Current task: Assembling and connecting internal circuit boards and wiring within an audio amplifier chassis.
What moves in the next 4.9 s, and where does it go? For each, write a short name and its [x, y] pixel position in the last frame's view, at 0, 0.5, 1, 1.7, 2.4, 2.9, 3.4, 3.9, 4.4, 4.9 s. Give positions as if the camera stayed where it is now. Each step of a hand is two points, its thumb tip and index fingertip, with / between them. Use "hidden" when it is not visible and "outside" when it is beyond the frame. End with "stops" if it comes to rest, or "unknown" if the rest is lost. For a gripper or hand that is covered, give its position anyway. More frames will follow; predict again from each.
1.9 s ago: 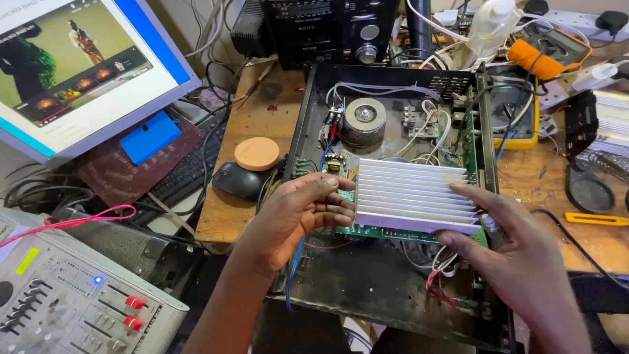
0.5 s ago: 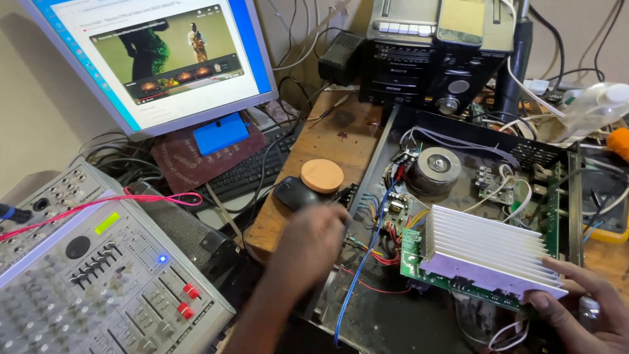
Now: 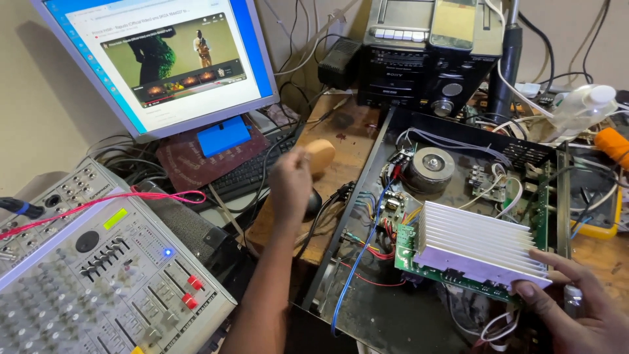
green circuit board with finned aluminium heatsink: [472, 250] [471, 250] [470, 251] [462, 281] [430, 337] [436, 321] [442, 316] [433, 326] [420, 329] [426, 327]
round tan wooden disc: [317, 155] [315, 133] [337, 169] stops
clear-handled tester screwdriver: [572, 299] [573, 299] [572, 302] outside outside hidden hidden hidden outside outside
left hand: [305, 156]/[305, 155] [305, 148]/[302, 138] [351, 206]/[359, 200] [395, 280]/[393, 254] [352, 321]/[374, 322] [375, 311]/[389, 279] [371, 308]/[389, 291] [360, 304]/[381, 297] [378, 338]/[354, 335] [371, 308]/[377, 285]
right hand: [521, 286]/[537, 254] [519, 287]/[535, 253] [519, 291]/[535, 260] [486, 343]/[508, 313] outside unknown

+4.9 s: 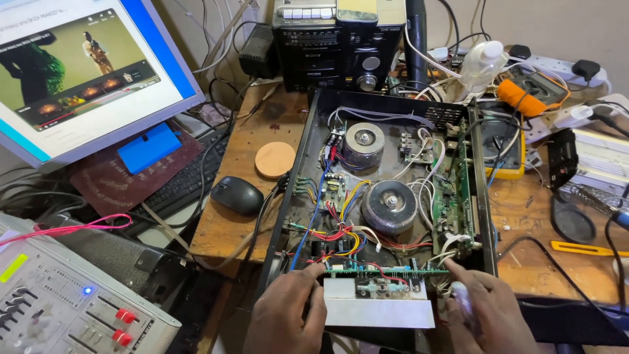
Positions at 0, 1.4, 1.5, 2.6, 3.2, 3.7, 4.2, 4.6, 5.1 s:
green circuit board with finned aluminium heatsink: [377, 295] [371, 312] [372, 314] [373, 314] [373, 314] [374, 315] [379, 308] [378, 309] [382, 312]
clear-handled tester screwdriver: [462, 298] [356, 249] [347, 253] [332, 243] [331, 245] [411, 247] [448, 340] [447, 347] outside
left hand: [320, 291]/[324, 267] [318, 278]/[331, 268] [318, 276]/[326, 270] [324, 279]/[323, 267] [324, 281]/[321, 270] [329, 286]/[333, 275] [288, 265]/[304, 245] [313, 277]/[317, 270] [308, 280]/[316, 285]
right hand: [459, 307]/[449, 260] [348, 260]/[355, 258] [336, 264]/[341, 263] [335, 267]/[337, 262] [333, 268]/[333, 266] [401, 257]/[393, 253] [444, 332]/[433, 315] outside/[436, 311] outside/[474, 318]

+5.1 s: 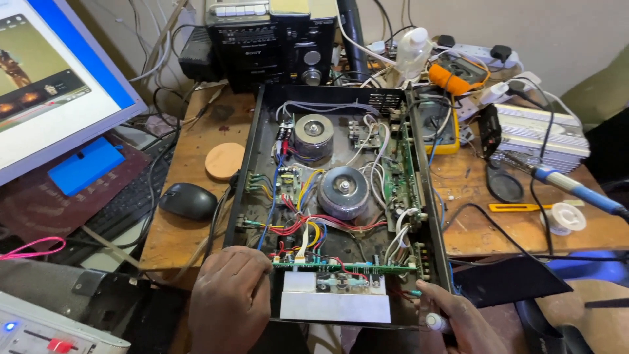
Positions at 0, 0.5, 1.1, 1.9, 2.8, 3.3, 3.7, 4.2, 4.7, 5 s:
green circuit board with finned aluminium heatsink: [336, 290] [336, 291] [335, 289] [356, 292] [346, 287] [340, 286] [319, 277] [341, 287] [335, 275] [324, 271]
clear-handled tester screwdriver: [435, 322] [487, 312] [505, 293] [453, 222] [464, 233] stops
white wires with small plug: [401, 236] [401, 236] [401, 236] [401, 236] [401, 236] [407, 232] [399, 230] [389, 227] [400, 231] [404, 230]
left hand: [260, 271]/[268, 274] [260, 272]/[270, 274] [261, 273]/[269, 274] [356, 311]/[357, 265] [376, 339]/[379, 258] [339, 338]/[344, 248] [303, 328]/[304, 233] [345, 337]/[348, 248] [364, 319]/[373, 246] [357, 316]/[365, 242]
right hand: [432, 317]/[422, 281] [461, 293]/[454, 281] [470, 286]/[465, 275] [458, 234]/[456, 208] [404, 280]/[397, 265] [421, 240]/[405, 222] [378, 254]/[360, 239] [397, 246]/[395, 238] [409, 240]/[399, 235] [406, 236]/[403, 236]

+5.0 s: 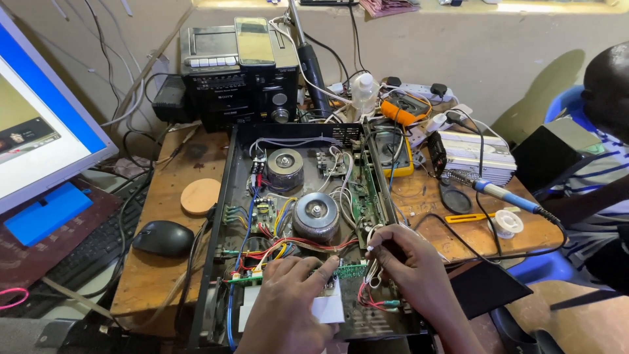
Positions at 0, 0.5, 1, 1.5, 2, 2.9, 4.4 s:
left hand: [337, 332]/[338, 258] [330, 324]/[338, 262] [333, 324]/[335, 264] [330, 321]/[331, 264] [331, 320]/[331, 264] [331, 321]/[332, 265] [325, 320]/[332, 266]
right hand: [373, 249]/[371, 249] [364, 254]/[358, 253] [364, 258]/[361, 261] [379, 263]/[371, 262] [373, 251]/[372, 252] [364, 261]/[360, 263] [367, 261]/[355, 265]

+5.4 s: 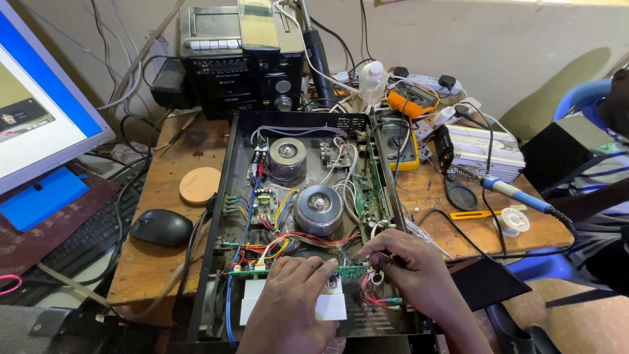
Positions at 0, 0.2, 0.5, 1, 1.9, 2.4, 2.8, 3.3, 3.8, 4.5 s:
right hand: [374, 261]/[362, 258] [373, 261]/[361, 259] [375, 264]/[359, 262] [371, 259]/[357, 263] [375, 245]/[367, 242] [362, 256]/[356, 256] [356, 248]/[358, 256] [372, 266]/[352, 262] [356, 256]/[356, 261] [352, 256]/[357, 264]

